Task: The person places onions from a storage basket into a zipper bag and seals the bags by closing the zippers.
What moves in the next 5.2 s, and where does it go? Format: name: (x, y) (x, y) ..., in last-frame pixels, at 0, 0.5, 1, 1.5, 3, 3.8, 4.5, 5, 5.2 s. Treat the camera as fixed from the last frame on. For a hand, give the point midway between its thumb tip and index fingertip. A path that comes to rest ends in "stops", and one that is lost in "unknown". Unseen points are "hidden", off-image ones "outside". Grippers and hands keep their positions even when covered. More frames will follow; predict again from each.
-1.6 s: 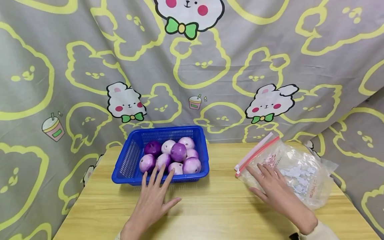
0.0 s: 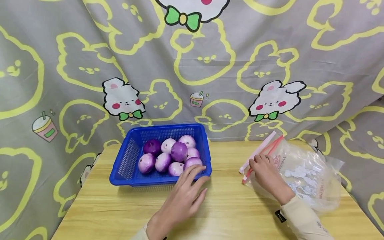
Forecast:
clear bag with red zipper: (296, 175) (284, 174) (257, 184) (231, 191) (227, 152) (239, 175) (229, 172) (227, 171) (226, 169)
left hand: (208, 186) (223, 182) (224, 172) (217, 171) (206, 171) (211, 179) (205, 172) (203, 170) (204, 175)
right hand: (257, 169) (250, 172) (234, 182) (222, 196) (252, 159) (252, 170) (250, 174) (255, 173) (251, 172)

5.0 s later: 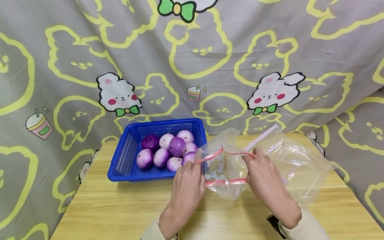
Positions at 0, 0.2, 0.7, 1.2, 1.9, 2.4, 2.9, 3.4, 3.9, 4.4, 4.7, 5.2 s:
clear bag with red zipper: (224, 167) (224, 164) (226, 172) (229, 180) (241, 186) (246, 183) (247, 182) (246, 181) (247, 181) (247, 181) (240, 181) (240, 176)
pale purple onion: (189, 158) (189, 158) (189, 158) (189, 158) (189, 158) (189, 158) (189, 158) (194, 161) (193, 158) (194, 153) (193, 151) (209, 159)
left hand: (200, 165) (201, 170) (205, 175) (206, 181) (217, 184) (213, 175) (198, 156) (193, 158) (193, 155) (193, 150) (193, 148) (207, 157)
right hand: (252, 168) (249, 167) (248, 171) (245, 173) (242, 181) (253, 178) (252, 175) (252, 174) (252, 175) (251, 175) (246, 174) (248, 171)

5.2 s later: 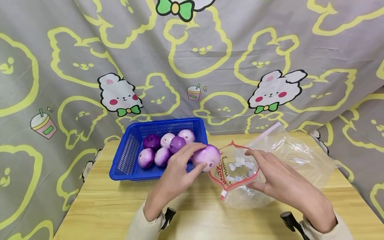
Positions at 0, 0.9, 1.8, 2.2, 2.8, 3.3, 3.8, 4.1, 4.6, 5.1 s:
clear bag with red zipper: (240, 175) (241, 175) (235, 174) (231, 174) (232, 171) (234, 170) (236, 171) (235, 172) stops
pale purple onion: (206, 157) (219, 167) (239, 171) (239, 173) (231, 176) (239, 180) (243, 183) (245, 182) (248, 182) (248, 182)
left hand: (206, 156) (218, 166) (219, 169) (222, 180) (224, 197) (220, 186) (210, 165) (200, 157) (192, 150) (184, 147)

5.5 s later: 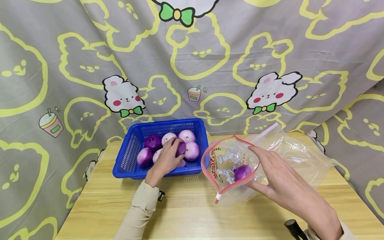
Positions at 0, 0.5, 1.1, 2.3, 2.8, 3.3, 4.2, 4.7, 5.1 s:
clear bag with red zipper: (233, 169) (231, 170) (231, 172) (230, 172) (232, 172) (232, 171) (231, 172) (233, 174) (232, 177)
deep purple onion: (179, 147) (179, 146) (180, 146) (179, 148) (182, 148) (184, 148) (194, 154) (207, 165) (214, 170)
left hand: (183, 149) (182, 147) (182, 145) (181, 147) (184, 148) (186, 148) (197, 159) (211, 169) (218, 175)

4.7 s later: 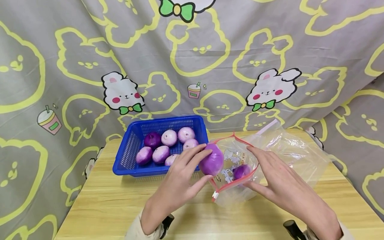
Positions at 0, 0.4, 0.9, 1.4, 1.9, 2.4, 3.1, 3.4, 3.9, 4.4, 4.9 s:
pale purple onion: (242, 174) (240, 175) (241, 174) (246, 166) (249, 168) (248, 167) (250, 169) stops
deep purple onion: (211, 159) (216, 166) (222, 181) (237, 179) (242, 183) (242, 182) (245, 184) stops
left hand: (212, 165) (219, 170) (220, 178) (217, 175) (212, 169) (200, 164) (180, 160) (172, 154) (164, 150) stops
right hand: (247, 165) (246, 167) (244, 167) (252, 158) (253, 160) (251, 160) (255, 164) (256, 166) (255, 167) (257, 168) (259, 172)

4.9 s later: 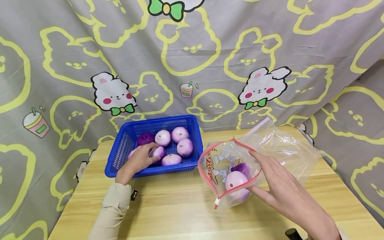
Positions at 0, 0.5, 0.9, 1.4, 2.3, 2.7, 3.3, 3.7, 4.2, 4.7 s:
purple and white onion: (157, 153) (157, 151) (157, 150) (157, 146) (165, 139) (173, 139) (187, 142) (205, 151) (221, 164) (228, 175)
left hand: (159, 152) (158, 150) (157, 150) (157, 145) (165, 140) (172, 140) (186, 148) (201, 158) (220, 172) (217, 177)

